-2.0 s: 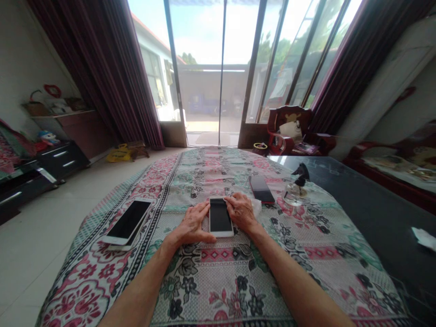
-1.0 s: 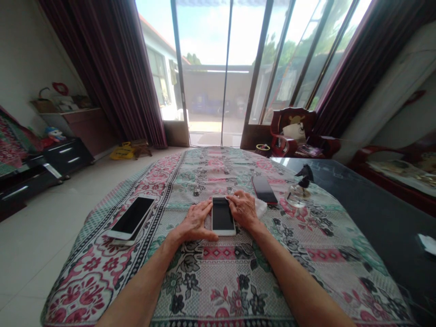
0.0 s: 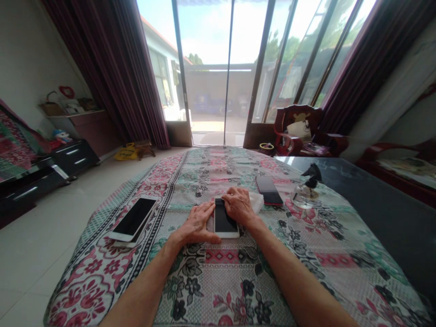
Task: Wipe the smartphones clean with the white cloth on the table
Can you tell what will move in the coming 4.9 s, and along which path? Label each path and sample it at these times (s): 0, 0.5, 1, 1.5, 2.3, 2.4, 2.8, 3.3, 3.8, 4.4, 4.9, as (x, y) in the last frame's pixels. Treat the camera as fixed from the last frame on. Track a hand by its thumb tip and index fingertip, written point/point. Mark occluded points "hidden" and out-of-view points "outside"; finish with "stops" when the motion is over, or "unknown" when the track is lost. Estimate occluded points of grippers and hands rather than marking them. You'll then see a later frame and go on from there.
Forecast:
white cloth: (257, 201) (260, 204) (259, 202) (254, 202) (257, 204) (257, 203) (258, 205) (256, 203) (264, 207) (264, 205) (267, 208)
left hand: (220, 242)/(217, 205) (220, 242)/(218, 205) (219, 241)/(217, 205) (218, 241)/(218, 205) (213, 200)/(217, 198) stops
right hand: (225, 200)/(222, 201) (228, 198)/(225, 200) (228, 199)/(223, 200) (224, 199)/(221, 200) (228, 200)/(222, 198) (228, 200)/(222, 198) (228, 199)/(223, 198) (224, 199)/(221, 199) (234, 198)/(230, 199) (234, 199)/(229, 198) (236, 199)/(233, 199)

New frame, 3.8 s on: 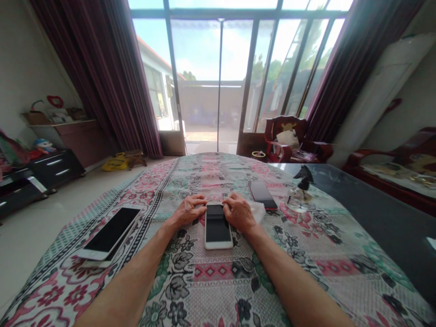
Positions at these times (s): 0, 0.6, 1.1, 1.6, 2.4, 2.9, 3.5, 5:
right hand: (226, 204)/(222, 205) (226, 205)/(221, 204) (228, 204)/(225, 205) (229, 208)/(225, 209) (228, 206)/(224, 207) (229, 209)/(225, 211) (229, 210)/(225, 212) (230, 215)/(226, 217)

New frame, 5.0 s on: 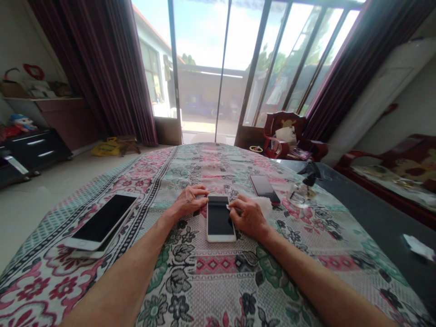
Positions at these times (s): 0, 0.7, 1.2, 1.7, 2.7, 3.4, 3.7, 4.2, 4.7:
white cloth: (264, 205) (265, 208) (264, 208) (264, 210) (264, 211) (263, 214) (266, 213) (265, 211) (266, 215)
right hand: (234, 208)/(229, 209) (233, 210)/(228, 210) (234, 209)/(228, 210) (235, 217)/(231, 219) (236, 221)/(231, 222) (239, 229)/(234, 232) (236, 219)/(230, 221) (234, 213)/(230, 214) (237, 225)/(232, 228)

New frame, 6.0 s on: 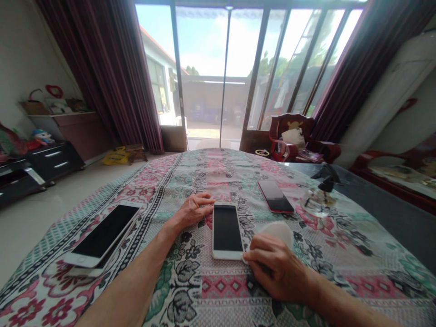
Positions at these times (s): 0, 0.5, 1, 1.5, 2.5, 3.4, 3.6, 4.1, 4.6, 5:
white cloth: (279, 233) (281, 234) (281, 236) (277, 236) (290, 239) (265, 232) (268, 231) (262, 230) (255, 228) (263, 235)
right hand: (252, 258)/(247, 265) (247, 253)/(242, 256) (248, 262)/(246, 269) (243, 263)/(243, 269) (251, 257)/(253, 267) (229, 252)/(232, 263) (237, 257)/(229, 258) (234, 258)/(231, 265) (227, 263)/(231, 271) (230, 260)/(233, 272)

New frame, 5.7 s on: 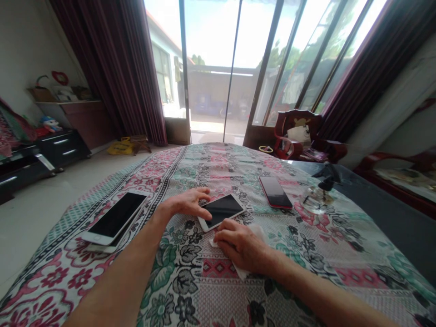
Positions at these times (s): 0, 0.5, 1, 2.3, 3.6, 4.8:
white cloth: (249, 245) (249, 234) (268, 202) (266, 201) stops
left hand: (210, 217)/(212, 203) (209, 229)/(219, 195) (211, 218)/(215, 194) (210, 214)/(208, 192) stops
right hand: (220, 242)/(214, 246) (235, 214)/(230, 215) (235, 193)/(232, 194) (235, 195)/(232, 200) (235, 195)/(232, 199) (233, 195)/(228, 197)

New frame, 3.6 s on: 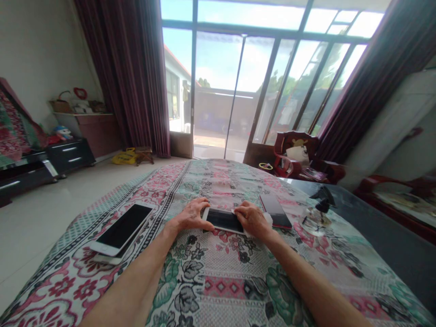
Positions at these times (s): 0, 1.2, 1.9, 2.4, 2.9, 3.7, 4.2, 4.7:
white cloth: (266, 220) (265, 221) (265, 220) (264, 221) (266, 221) (243, 232) (236, 235) (236, 236)
right hand: (237, 212)/(233, 216) (234, 212)/(229, 213) (234, 211)/(230, 212) (235, 212)/(230, 213) (235, 212)/(230, 213) (228, 213)/(225, 216) (224, 212)/(222, 217) (224, 214)/(223, 220)

